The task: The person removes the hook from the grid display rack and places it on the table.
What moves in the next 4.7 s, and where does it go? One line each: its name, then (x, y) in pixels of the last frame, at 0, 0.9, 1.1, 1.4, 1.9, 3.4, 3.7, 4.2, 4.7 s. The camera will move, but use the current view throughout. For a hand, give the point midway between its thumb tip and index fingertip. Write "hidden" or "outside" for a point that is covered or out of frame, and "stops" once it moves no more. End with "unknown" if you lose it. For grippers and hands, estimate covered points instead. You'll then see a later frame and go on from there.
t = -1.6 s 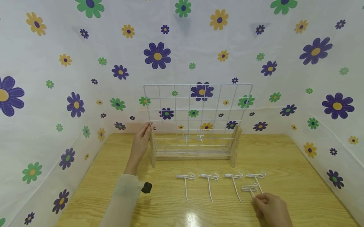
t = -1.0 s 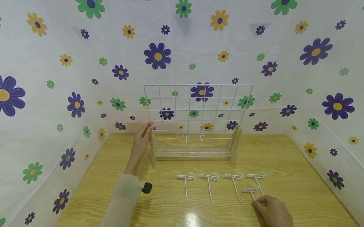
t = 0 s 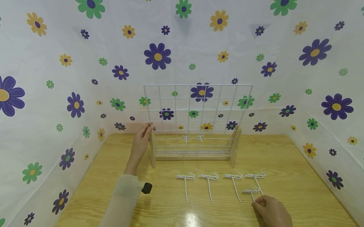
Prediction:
right hand: (253, 201) (243, 181) (238, 177) (232, 168) (222, 158) (201, 140) (200, 138) (202, 136) (207, 135)

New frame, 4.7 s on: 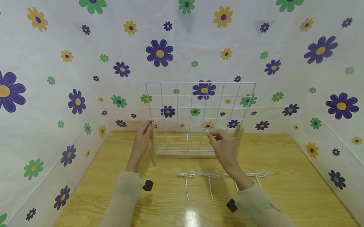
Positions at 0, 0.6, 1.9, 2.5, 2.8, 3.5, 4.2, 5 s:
short white metal hook: (206, 130) (212, 129) (236, 154) (241, 164) (241, 168) (231, 180) (224, 185) (225, 185)
right hand: (208, 133) (216, 136) (239, 161) (244, 170) (243, 175) (233, 184) (228, 188) (229, 190)

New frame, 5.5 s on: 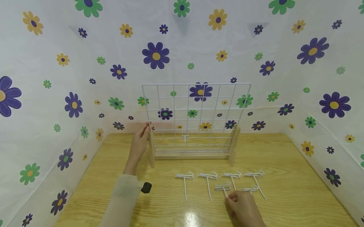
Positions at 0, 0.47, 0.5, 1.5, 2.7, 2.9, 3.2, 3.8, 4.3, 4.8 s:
right hand: (227, 198) (225, 201) (224, 201) (225, 202) (216, 168) (213, 163) (207, 157) (195, 148) (186, 143) (184, 141)

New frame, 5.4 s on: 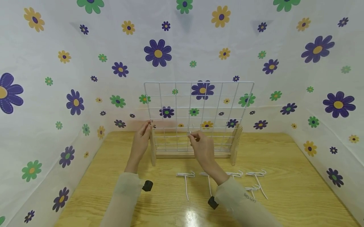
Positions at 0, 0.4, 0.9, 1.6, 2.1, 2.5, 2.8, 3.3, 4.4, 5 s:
short white metal hook: (189, 132) (190, 130) (193, 128) (195, 125) (201, 130) (208, 136) (212, 142) (216, 155) (207, 173) (201, 182)
right hand: (190, 135) (192, 133) (194, 132) (198, 131) (205, 137) (212, 143) (216, 149) (219, 161) (210, 178) (204, 185)

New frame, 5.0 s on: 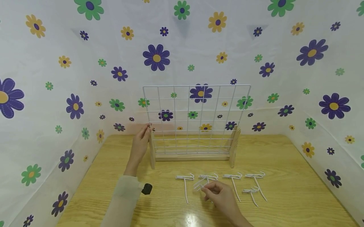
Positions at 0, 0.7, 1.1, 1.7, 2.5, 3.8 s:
short white metal hook: (200, 184) (197, 188) (197, 189) (196, 189) (197, 190) (197, 192)
right hand: (203, 187) (200, 190) (200, 191) (201, 200) (200, 205) (201, 206)

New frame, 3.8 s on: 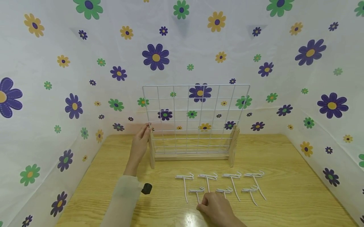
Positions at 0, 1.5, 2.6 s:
left hand: (152, 125) (165, 144) (160, 155)
right hand: (200, 206) (205, 147) (222, 150)

